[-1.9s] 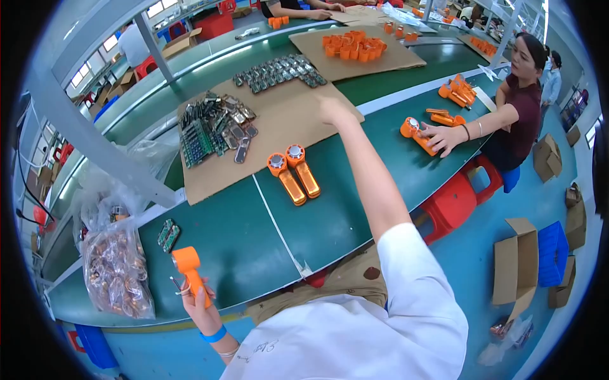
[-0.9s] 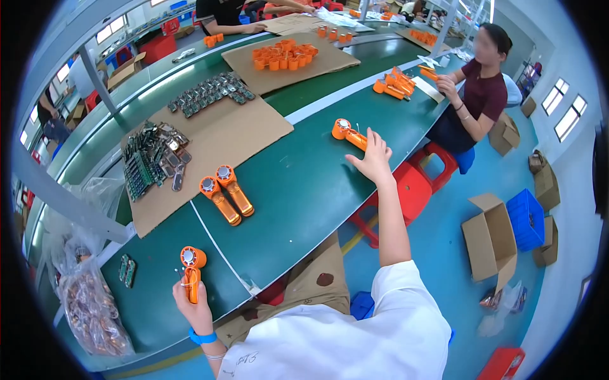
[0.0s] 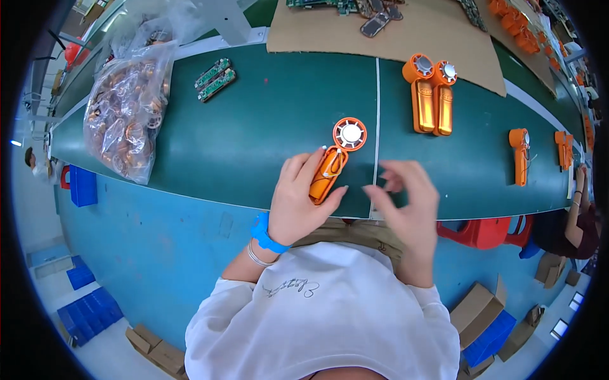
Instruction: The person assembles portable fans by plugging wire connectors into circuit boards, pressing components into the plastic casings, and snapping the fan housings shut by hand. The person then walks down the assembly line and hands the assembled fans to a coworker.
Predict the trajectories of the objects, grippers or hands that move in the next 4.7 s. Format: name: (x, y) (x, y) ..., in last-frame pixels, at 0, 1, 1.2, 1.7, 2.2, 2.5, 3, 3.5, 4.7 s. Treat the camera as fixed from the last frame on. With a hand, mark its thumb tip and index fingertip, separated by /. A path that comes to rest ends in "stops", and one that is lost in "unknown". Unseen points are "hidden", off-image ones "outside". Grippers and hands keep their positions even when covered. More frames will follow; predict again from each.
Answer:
orange handheld fan body: (336, 159) (356, 154) (360, 159) (347, 148) (368, 149) (371, 147) (366, 153) stops
left hand: (338, 190)/(325, 152) (363, 187)/(342, 153) (361, 200)/(347, 162) (333, 185)/(336, 155) (361, 175)/(364, 144) (369, 177)/(370, 144) (327, 182)/(331, 155) (243, 189)/(231, 180) (288, 210)/(280, 182)
right hand: (380, 188)/(392, 165) (392, 153)/(385, 150) (387, 162)/(382, 156) (382, 184)/(382, 176) (383, 188)/(379, 167) (383, 184)/(381, 170) (425, 189)/(430, 180) (511, 69)/(511, 65) (435, 140)/(441, 129)

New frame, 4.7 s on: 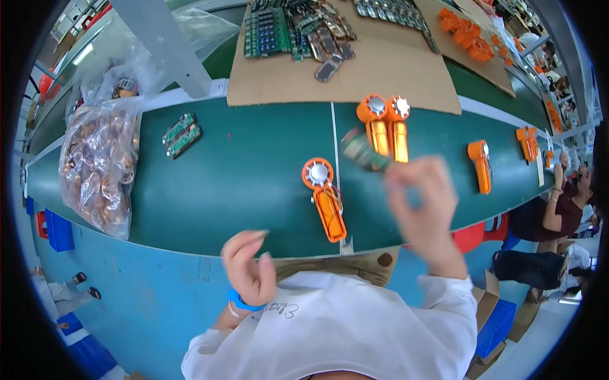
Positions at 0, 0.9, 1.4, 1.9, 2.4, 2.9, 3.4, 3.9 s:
gold fan cover with green circuit board: (366, 154) (285, 241) (287, 234) (298, 240) (305, 239) (302, 238) stops
left hand: (263, 261)/(252, 237) (271, 238)/(278, 209) (273, 230)/(282, 203) (295, 239)/(298, 208) (305, 240)/(304, 207) (303, 242)/(298, 206) (297, 239)/(294, 206) (298, 237)/(296, 205)
right hand: (389, 179)/(393, 170) (342, 240)/(355, 223) (323, 222)/(323, 215) (330, 222)/(326, 219) (330, 222)/(330, 218) (337, 229)/(335, 213) (343, 207)/(342, 200) (348, 187)/(344, 187)

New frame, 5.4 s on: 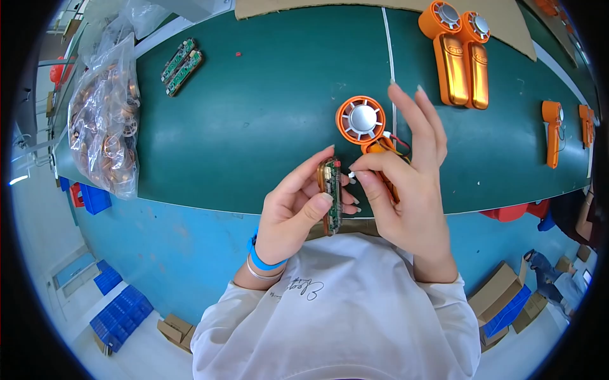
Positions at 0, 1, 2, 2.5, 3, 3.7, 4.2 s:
gold fan cover with green circuit board: (331, 196) (341, 199) (345, 197) (346, 195) (349, 194) (341, 193) (342, 196)
left hand: (328, 196)/(328, 147) (348, 211)/(339, 153) (352, 206)/(340, 151) (352, 203)/(343, 153) (353, 200)/(342, 154) (344, 197)/(333, 149) (344, 199)/(337, 149)
right hand: (370, 173)/(369, 170) (370, 169)/(373, 170) (380, 174)/(377, 169) (375, 172)/(372, 172) (373, 174)/(372, 175) (422, 154)/(418, 134) (384, 169)/(382, 163)

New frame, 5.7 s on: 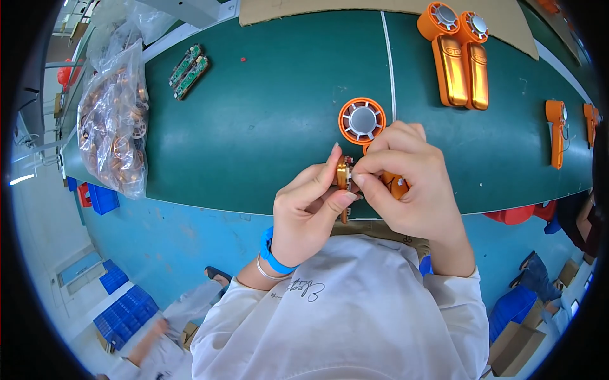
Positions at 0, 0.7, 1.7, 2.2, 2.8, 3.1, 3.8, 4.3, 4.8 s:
orange handheld fan body: (371, 145) (371, 145) (371, 145) (371, 145) (371, 145) (371, 145) (371, 145) (377, 160) (381, 153)
gold fan cover with green circuit board: (344, 188) (342, 193) (344, 197) (347, 196) (342, 191) (346, 187) (377, 154) (419, 149) (418, 141)
left hand: (350, 195)/(343, 146) (345, 192)/(338, 149) (348, 200)/(346, 152) (353, 201)/(349, 155) (348, 192)/(345, 154) (346, 179)/(345, 141) (344, 159)/(353, 143) (374, 178)/(377, 153) (389, 178)/(413, 158)
right hand: (366, 180)/(367, 178) (417, 192)/(409, 161) (378, 177)/(377, 173) (378, 177)/(370, 173) (369, 176)/(367, 173) (367, 176)/(372, 169) (398, 194)/(410, 168) (430, 159)/(423, 159) (432, 153)/(428, 145)

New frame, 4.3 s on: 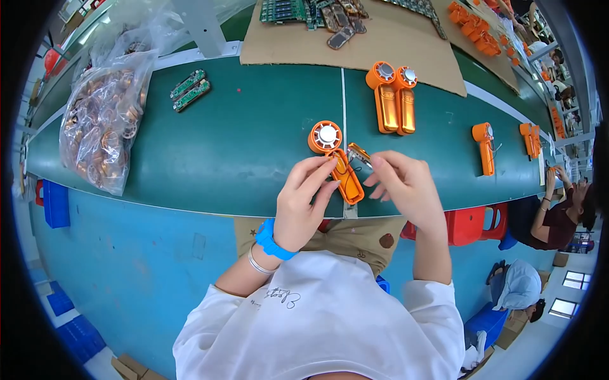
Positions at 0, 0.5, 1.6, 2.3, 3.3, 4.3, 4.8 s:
gold fan cover with green circuit board: (364, 158) (364, 153) (351, 165) (357, 172) (351, 173) (342, 173) (356, 175)
left hand: (332, 183)/(335, 161) (344, 184)/(361, 165) (342, 187)/(346, 167) (323, 189)/(330, 170) (322, 192)/(332, 168) (320, 181)/(323, 157) (354, 175)/(340, 160)
right hand: (373, 161)/(368, 167) (374, 159)/(371, 157) (363, 172)/(362, 163) (358, 179)/(362, 161) (348, 184)/(363, 161) (340, 188)/(354, 170) (354, 190)/(363, 178)

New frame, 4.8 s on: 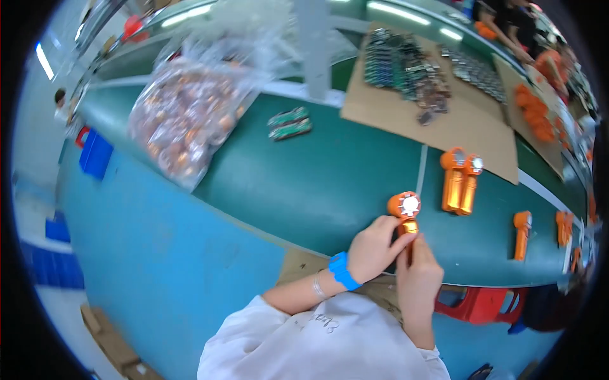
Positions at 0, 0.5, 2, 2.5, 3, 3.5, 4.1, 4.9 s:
orange handheld fan body: (407, 222) (382, 201) (375, 247) (374, 247) (378, 235) (425, 250) (436, 264) (452, 231)
gold fan cover with green circuit board: (409, 236) (385, 212) (387, 268) (388, 267) (391, 258) (405, 269) (418, 279) (450, 244)
left hand: (408, 236)/(399, 221) (376, 208)/(377, 197) (366, 272)/(361, 202) (370, 270)/(363, 208) (386, 259)/(375, 192) (399, 278)/(403, 238) (401, 278)/(410, 253) (400, 277)/(410, 249)
right hand: (404, 248)/(414, 239) (384, 234)/(400, 218) (387, 280)/(413, 253) (386, 278)/(405, 248) (391, 266)/(409, 242) (432, 274)/(424, 231) (448, 288)/(441, 248) (438, 240)/(454, 230)

